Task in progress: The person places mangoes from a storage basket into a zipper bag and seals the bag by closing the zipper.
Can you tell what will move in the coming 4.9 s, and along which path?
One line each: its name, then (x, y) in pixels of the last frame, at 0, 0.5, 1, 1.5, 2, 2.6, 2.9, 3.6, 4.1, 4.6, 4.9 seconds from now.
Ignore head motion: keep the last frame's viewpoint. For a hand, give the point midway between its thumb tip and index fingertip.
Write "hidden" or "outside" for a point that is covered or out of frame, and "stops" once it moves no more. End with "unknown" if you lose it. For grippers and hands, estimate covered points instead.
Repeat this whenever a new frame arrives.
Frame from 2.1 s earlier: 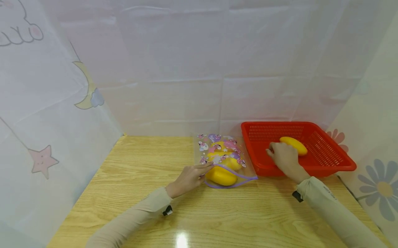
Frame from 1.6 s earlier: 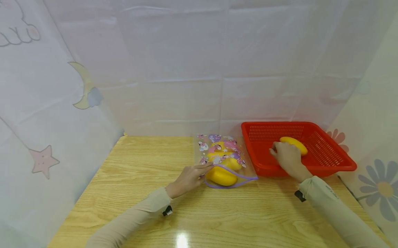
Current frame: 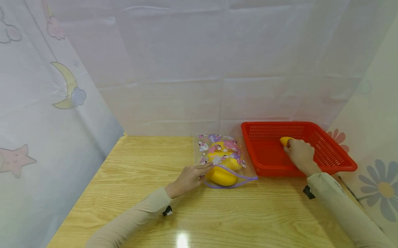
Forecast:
right hand: (291, 149) (295, 147) (298, 147) (302, 145) (304, 147) (303, 147) (302, 147) (301, 147) stops

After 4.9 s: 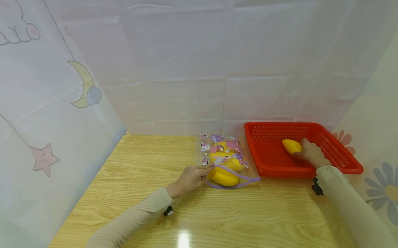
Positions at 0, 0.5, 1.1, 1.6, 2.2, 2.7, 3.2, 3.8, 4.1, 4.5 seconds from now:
right hand: (303, 150) (304, 150) (304, 150) (305, 150) (304, 149) (302, 148) (299, 148) (298, 147) stops

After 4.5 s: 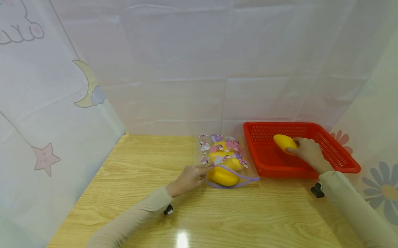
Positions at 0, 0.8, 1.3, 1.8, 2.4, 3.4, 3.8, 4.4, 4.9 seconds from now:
yellow mango: (286, 144) (286, 143) (285, 143) (285, 142) (283, 142) (281, 142) (279, 141) stops

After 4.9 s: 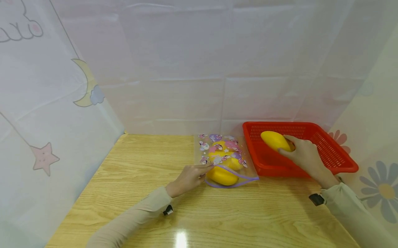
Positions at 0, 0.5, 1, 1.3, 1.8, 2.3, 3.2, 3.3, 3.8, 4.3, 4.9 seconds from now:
yellow mango: (276, 142) (274, 143) (271, 144) (269, 145) (264, 148) (260, 151) (251, 156) (250, 157) (245, 163) (242, 166) (240, 170)
right hand: (286, 144) (284, 144) (281, 145) (279, 146) (274, 149) (270, 152) (262, 159) (261, 160) (256, 165) (253, 169) (250, 173)

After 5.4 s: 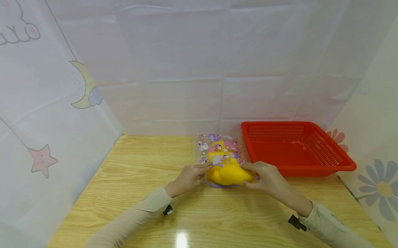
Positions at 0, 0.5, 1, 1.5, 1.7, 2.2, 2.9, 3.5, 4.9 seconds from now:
yellow mango: (236, 174) (234, 177) (229, 183) (228, 186) (226, 186) (225, 183) (222, 180) (219, 181) (217, 176)
right hand: (246, 176) (241, 179) (239, 183) (236, 186) (235, 187) (234, 185) (231, 183) (227, 185) (225, 182)

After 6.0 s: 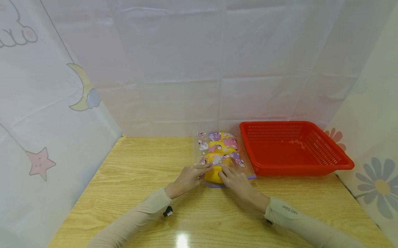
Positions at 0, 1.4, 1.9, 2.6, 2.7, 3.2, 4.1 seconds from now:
left hand: (213, 172) (206, 174) (203, 174) (198, 174) (197, 175) (197, 177) (196, 179)
right hand: (228, 176) (221, 179) (213, 175) (210, 173) (210, 173) (210, 173) (202, 177)

